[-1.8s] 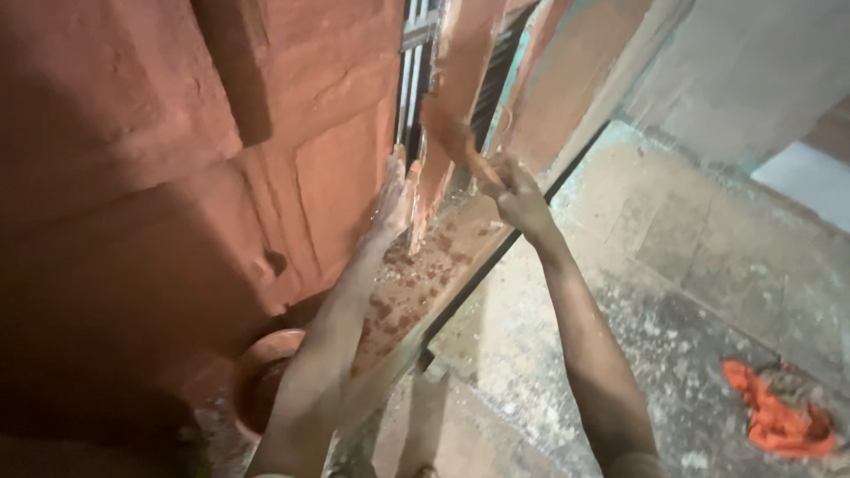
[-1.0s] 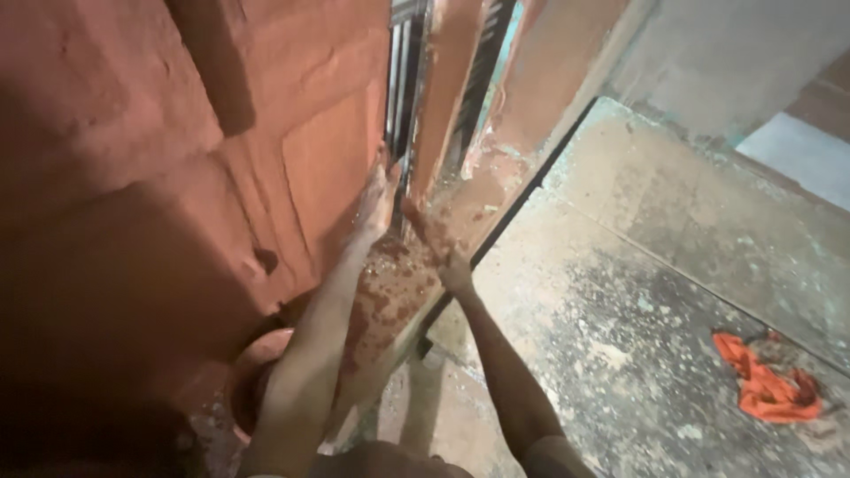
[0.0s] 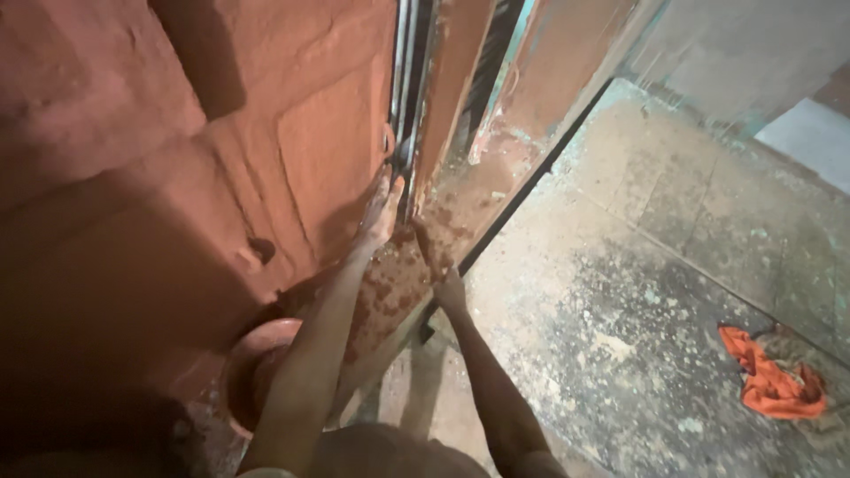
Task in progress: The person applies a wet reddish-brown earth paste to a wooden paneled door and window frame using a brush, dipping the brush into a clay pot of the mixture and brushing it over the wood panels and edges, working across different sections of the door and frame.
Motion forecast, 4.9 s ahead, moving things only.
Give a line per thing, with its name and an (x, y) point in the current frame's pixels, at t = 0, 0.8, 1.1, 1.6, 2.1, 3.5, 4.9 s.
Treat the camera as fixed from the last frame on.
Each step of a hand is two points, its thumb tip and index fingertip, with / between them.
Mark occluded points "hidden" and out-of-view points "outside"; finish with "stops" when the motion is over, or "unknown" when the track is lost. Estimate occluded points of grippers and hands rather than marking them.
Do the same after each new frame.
wooden-handled paint brush: (428, 248) (434, 215) (422, 248) (467, 121) (430, 227) (420, 235) (419, 205)
left hand: (405, 170)/(389, 153) (419, 163)/(404, 145) (420, 174)/(403, 156) (423, 166)/(424, 161) (410, 168)/(398, 152) (408, 178)/(395, 161) (390, 183)/(375, 172)
right hand: (433, 263)/(443, 235) (440, 238)/(443, 217) (420, 259)/(416, 234) (478, 172)/(492, 149) (433, 245)/(444, 225) (426, 247)/(424, 229) (416, 224)/(424, 203)

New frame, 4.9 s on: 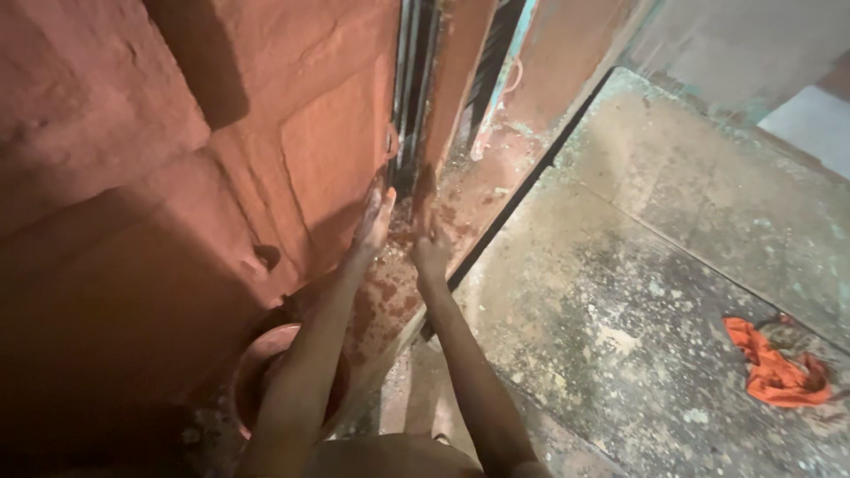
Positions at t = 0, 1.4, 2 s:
wooden-handled paint brush: (425, 206) (498, 266) (507, 262)
left hand: (395, 184)/(379, 173) (442, 246)/(412, 231) (464, 172)/(443, 149)
right hand: (422, 226)/(430, 203) (503, 290)/(499, 274) (528, 288)/(518, 275)

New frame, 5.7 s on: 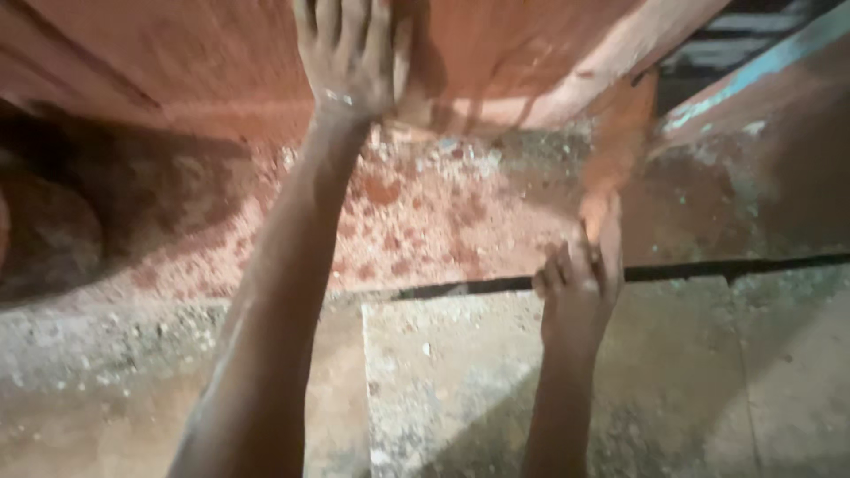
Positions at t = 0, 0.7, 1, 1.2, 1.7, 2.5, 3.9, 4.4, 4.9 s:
wooden-handled paint brush: (611, 166) (591, 138) (498, 167) (437, 178) (507, 166) (482, 201) (509, 152) (558, 141) (445, 173)
reddish-brown wooden shutter panel: (511, 33) outside outside outside outside (515, 9) outside (513, 0) outside
left hand: (398, 21)/outside (399, 36)/outside (400, 37)/outside (401, 36)/outside (402, 34)/outside (402, 7)/outside (387, 83)/(363, 42) (389, 74)/(357, 43) (417, 104)/(364, 44)
right hand: (566, 234)/(569, 217) (569, 221)/(590, 182) (483, 222)/(496, 214) (455, 260)/(455, 230) (474, 239)/(484, 221) (461, 290)/(479, 256) (479, 210)/(504, 164) (557, 222)/(556, 183) (484, 249)/(480, 184)

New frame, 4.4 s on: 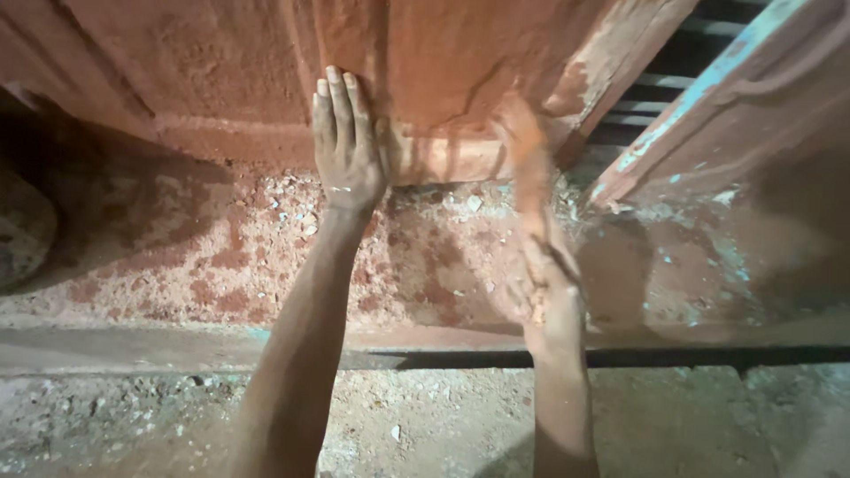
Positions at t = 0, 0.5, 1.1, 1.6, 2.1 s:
wooden-handled paint brush: (531, 173) (413, 172) (422, 197) (432, 135) (416, 223)
reddish-brown wooden shutter panel: (485, 53) (492, 36) (502, 29) (508, 25) (516, 17)
left hand: (374, 113)/(346, 76) (397, 132)/(351, 75) (394, 149)/(358, 70) (378, 152)/(364, 78) (404, 152)/(376, 91)
right hand: (534, 251)/(533, 220) (451, 252)/(450, 194) (437, 264)/(447, 209) (426, 196)/(451, 126) (417, 289)/(430, 237)

